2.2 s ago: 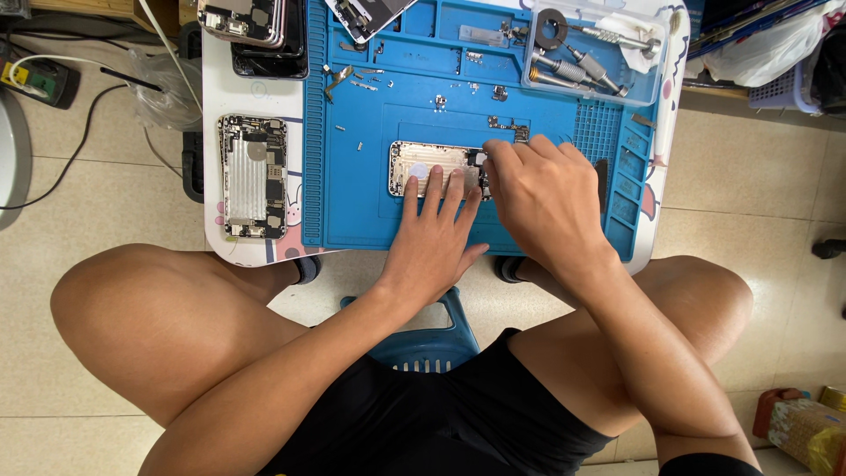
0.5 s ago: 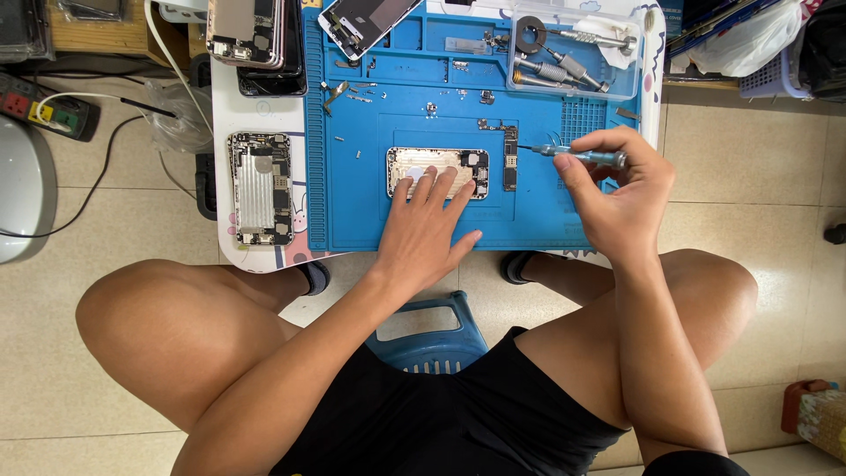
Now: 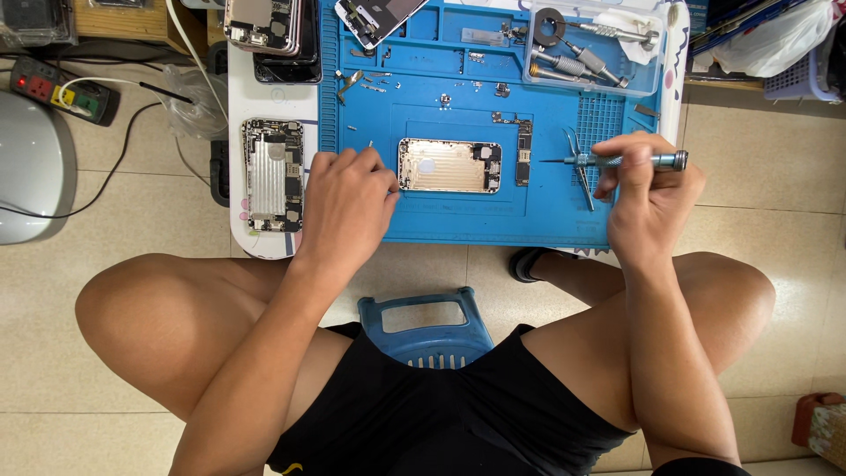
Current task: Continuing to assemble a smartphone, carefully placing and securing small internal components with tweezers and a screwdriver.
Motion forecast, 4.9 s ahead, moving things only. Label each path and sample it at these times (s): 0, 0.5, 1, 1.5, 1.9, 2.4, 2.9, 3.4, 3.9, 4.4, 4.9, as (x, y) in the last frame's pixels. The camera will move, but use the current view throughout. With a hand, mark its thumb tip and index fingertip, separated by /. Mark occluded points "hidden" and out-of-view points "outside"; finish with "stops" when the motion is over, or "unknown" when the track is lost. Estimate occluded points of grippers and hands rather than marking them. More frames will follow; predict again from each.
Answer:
blue precision screwdriver: (621, 160) (605, 162) (596, 165) (599, 163) (585, 174) (576, 167) (511, 200) (546, 178) (561, 171) stops
left hand: (395, 189)/(391, 190) (407, 194)/(396, 196) (397, 201)/(396, 202) (416, 189)/(415, 195) (464, 190)/(472, 202) (461, 169)/(464, 165) (449, 188)/(455, 182) (480, 193)/(485, 181) (503, 186)/(507, 177) (503, 185)/(505, 182) (498, 188)/(503, 185)
right hand: (641, 143)/(596, 155) (631, 150)/(582, 155) (617, 150)/(569, 158) (628, 150)/(570, 155) (614, 162)/(552, 164) (599, 148)/(547, 164) (487, 194)/(487, 189) (539, 168)/(525, 178) (574, 160)/(553, 166) (568, 161)/(552, 167) (565, 163)/(550, 168)

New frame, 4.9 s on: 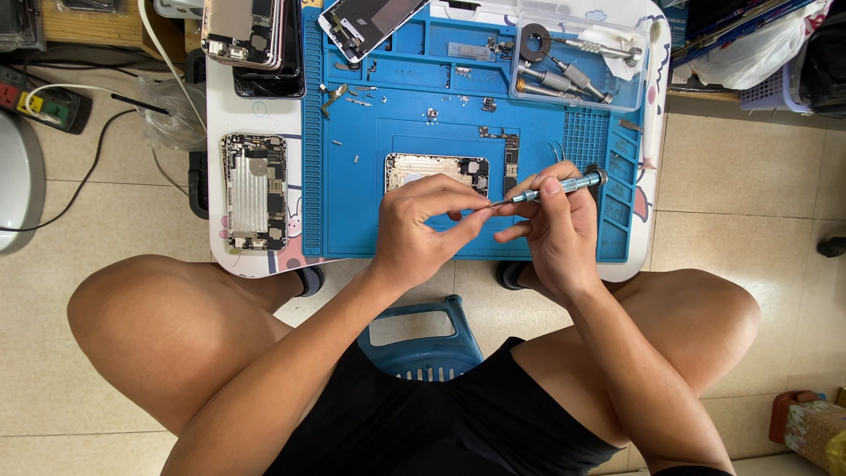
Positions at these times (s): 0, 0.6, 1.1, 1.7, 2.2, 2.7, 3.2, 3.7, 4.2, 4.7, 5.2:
blue precision screwdriver: (549, 189) (556, 190) (545, 197) (513, 204) (508, 205) (504, 204) (499, 204) (496, 200) (484, 202) (483, 203) (477, 199)
left hand: (487, 208)/(492, 206) (491, 208)/(495, 205) (459, 225)/(463, 208) (459, 212)/(467, 200) (457, 206)/(470, 199) (456, 211)/(469, 199) (455, 211)/(468, 199) (457, 213)/(468, 199) stops
right hand: (553, 182)/(538, 187) (558, 183)/(543, 187) (521, 188)/(521, 194) (490, 201)/(496, 203) (486, 202)/(491, 202) (482, 202)/(487, 200) (478, 201)/(485, 203) (478, 195)/(491, 180) (491, 194)/(489, 186) (492, 191)/(486, 182) (485, 191)/(484, 188)

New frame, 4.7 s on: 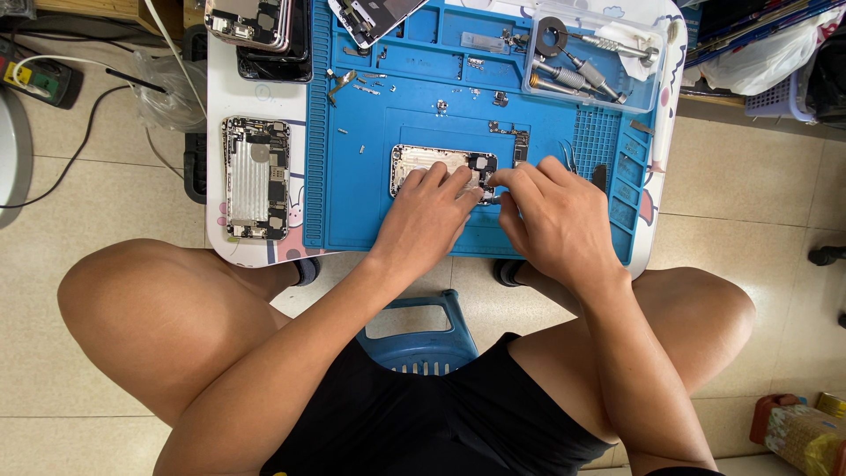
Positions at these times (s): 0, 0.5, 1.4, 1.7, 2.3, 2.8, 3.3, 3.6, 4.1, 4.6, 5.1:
right hand: (504, 188)/(498, 178) (497, 188)/(497, 184) (495, 185)/(500, 182) (500, 193)/(503, 189) (498, 190)/(499, 178) (495, 190)/(498, 194) (494, 192)/(502, 192) (496, 191)/(494, 188) (503, 187)/(508, 188) (500, 189)/(511, 201) (496, 193)/(506, 208)

